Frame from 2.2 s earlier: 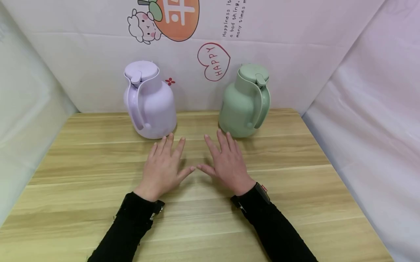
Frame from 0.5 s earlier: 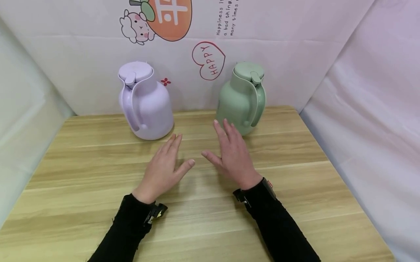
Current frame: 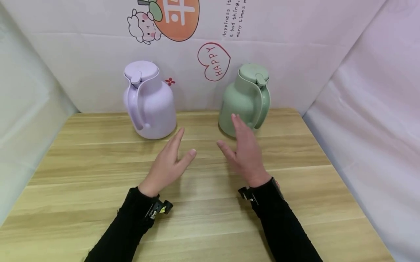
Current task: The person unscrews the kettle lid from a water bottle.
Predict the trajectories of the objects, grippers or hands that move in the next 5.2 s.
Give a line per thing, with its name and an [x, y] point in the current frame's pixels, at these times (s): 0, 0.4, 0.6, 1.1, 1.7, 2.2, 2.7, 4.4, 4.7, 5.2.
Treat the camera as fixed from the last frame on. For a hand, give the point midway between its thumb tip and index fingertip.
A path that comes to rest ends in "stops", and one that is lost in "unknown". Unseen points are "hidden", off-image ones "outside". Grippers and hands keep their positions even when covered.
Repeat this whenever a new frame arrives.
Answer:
green kettle lid: [254, 73] [254, 73] [254, 73] [254, 73] [254, 73] [254, 73] [254, 73] [250, 75] [248, 76] [244, 77]
left hand: [193, 137] [191, 120] [193, 115] [197, 105] [204, 97] unknown
right hand: [230, 127] [250, 114] [263, 108] [294, 90] [304, 82] unknown

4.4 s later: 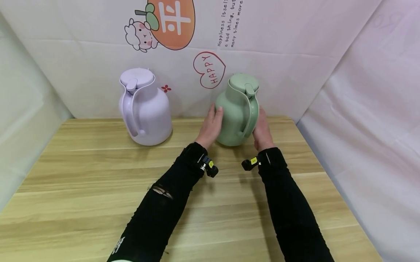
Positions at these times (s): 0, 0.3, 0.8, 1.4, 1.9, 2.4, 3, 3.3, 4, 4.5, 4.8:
green kettle: [236, 116] [234, 116] [231, 118] [228, 120] [226, 121] [224, 123] [221, 124] [220, 125] [218, 127] [216, 130] [214, 132]
green kettle lid: [244, 83] [242, 84] [238, 84] [235, 86] [232, 88] [230, 89] [228, 91] [227, 91] [224, 93] [221, 95] [220, 96]
left hand: [221, 104] [219, 105] [216, 105] [212, 107] [210, 109] [207, 109] stops

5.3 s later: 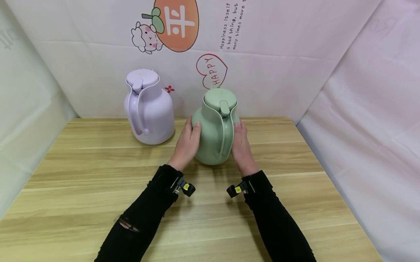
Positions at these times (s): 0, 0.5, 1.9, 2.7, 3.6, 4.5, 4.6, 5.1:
green kettle: [215, 133] [213, 136] [210, 142] stops
green kettle lid: [220, 99] [218, 101] [214, 106] stops
right hand: [241, 119] [240, 121] [238, 127] unknown

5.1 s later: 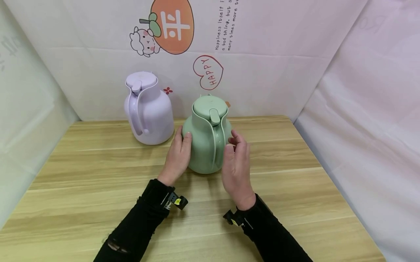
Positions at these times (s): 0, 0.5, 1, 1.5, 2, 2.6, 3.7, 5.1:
left hand: [188, 127] [189, 127] [189, 126] [189, 127] [190, 127] [186, 121] [218, 99] unknown
right hand: [234, 136] [219, 145] [211, 146] [211, 148] [212, 140] stops

